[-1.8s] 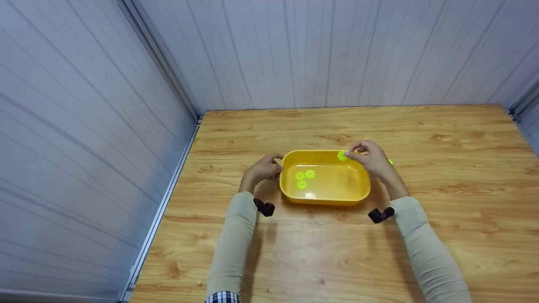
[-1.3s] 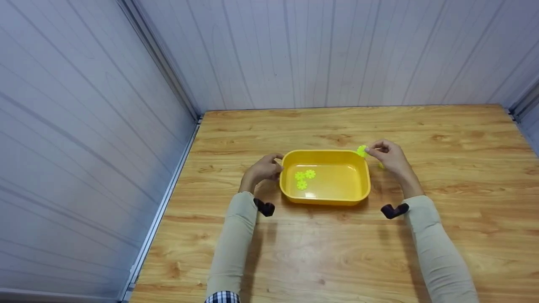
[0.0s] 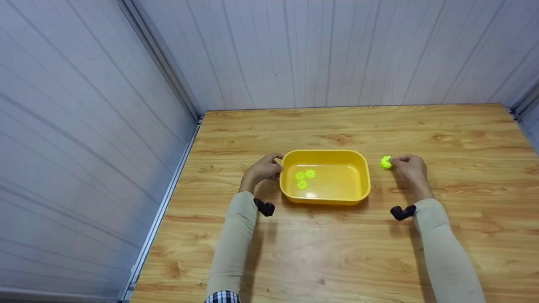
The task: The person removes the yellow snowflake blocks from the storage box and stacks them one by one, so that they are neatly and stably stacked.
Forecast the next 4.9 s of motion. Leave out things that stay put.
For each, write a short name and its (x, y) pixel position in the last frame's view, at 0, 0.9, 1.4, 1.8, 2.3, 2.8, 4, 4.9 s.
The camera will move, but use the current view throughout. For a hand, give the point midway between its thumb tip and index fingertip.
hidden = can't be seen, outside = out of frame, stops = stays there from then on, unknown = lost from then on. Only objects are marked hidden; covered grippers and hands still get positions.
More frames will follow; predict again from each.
right hand: (390, 158) (390, 159) (389, 153) (380, 147) (358, 144) (338, 151) (310, 169) (312, 177)

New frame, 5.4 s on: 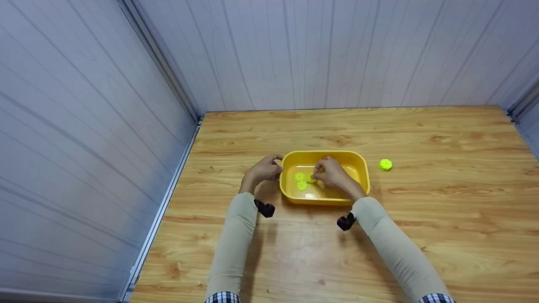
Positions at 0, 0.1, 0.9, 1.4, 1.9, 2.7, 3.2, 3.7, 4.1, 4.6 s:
yellow snowflake block: (311, 178) (311, 178) (320, 163) (335, 153) (350, 148) (380, 155) (386, 159) stops
right hand: (311, 174) (311, 173) (322, 159) (338, 149) (354, 145) (382, 152) (390, 158) stops

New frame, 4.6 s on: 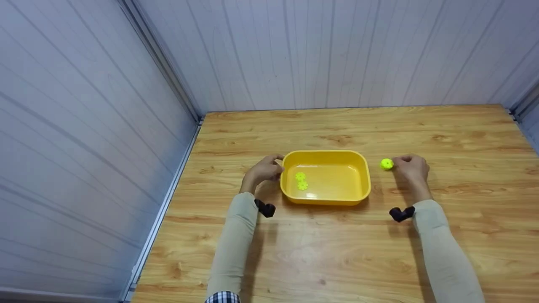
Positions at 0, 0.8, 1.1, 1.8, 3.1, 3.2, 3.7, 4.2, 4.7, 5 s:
right hand: (392, 157) (376, 145) (362, 146) (330, 155) (302, 179) stops

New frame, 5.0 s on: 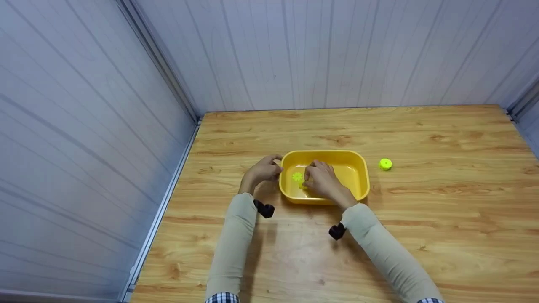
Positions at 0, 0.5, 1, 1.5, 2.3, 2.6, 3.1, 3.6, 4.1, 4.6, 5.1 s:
yellow snowflake block: (302, 184) (311, 176) (324, 162) (344, 155) (373, 154) (383, 155) (387, 160) stops
right hand: (302, 182) (310, 173) (325, 160) (346, 152) (375, 152) (384, 153) (389, 158) (389, 160) (389, 160) (386, 154) (374, 148)

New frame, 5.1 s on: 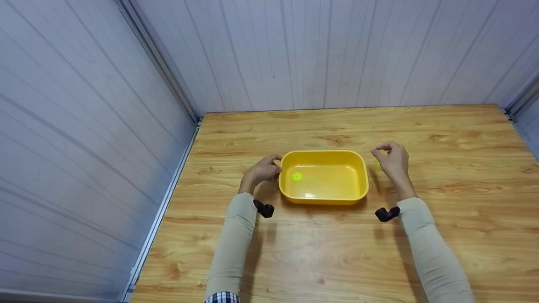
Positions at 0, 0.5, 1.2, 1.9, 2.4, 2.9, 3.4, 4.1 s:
right hand: (372, 148) (357, 147) (328, 153) (311, 163) (304, 168) (297, 173) stops

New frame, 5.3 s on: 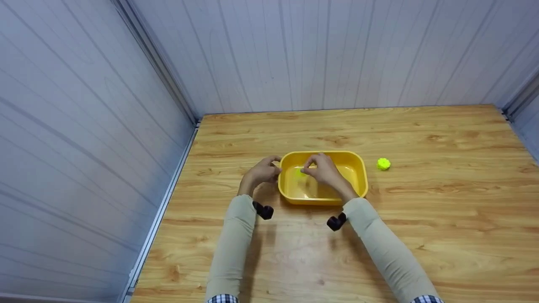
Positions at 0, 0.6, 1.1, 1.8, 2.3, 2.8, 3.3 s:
yellow snowflake block: (302, 171) (312, 161) (332, 149) (370, 147) (385, 158) stops
right hand: (301, 169) (314, 158) (334, 146) (372, 145) (388, 155) stops

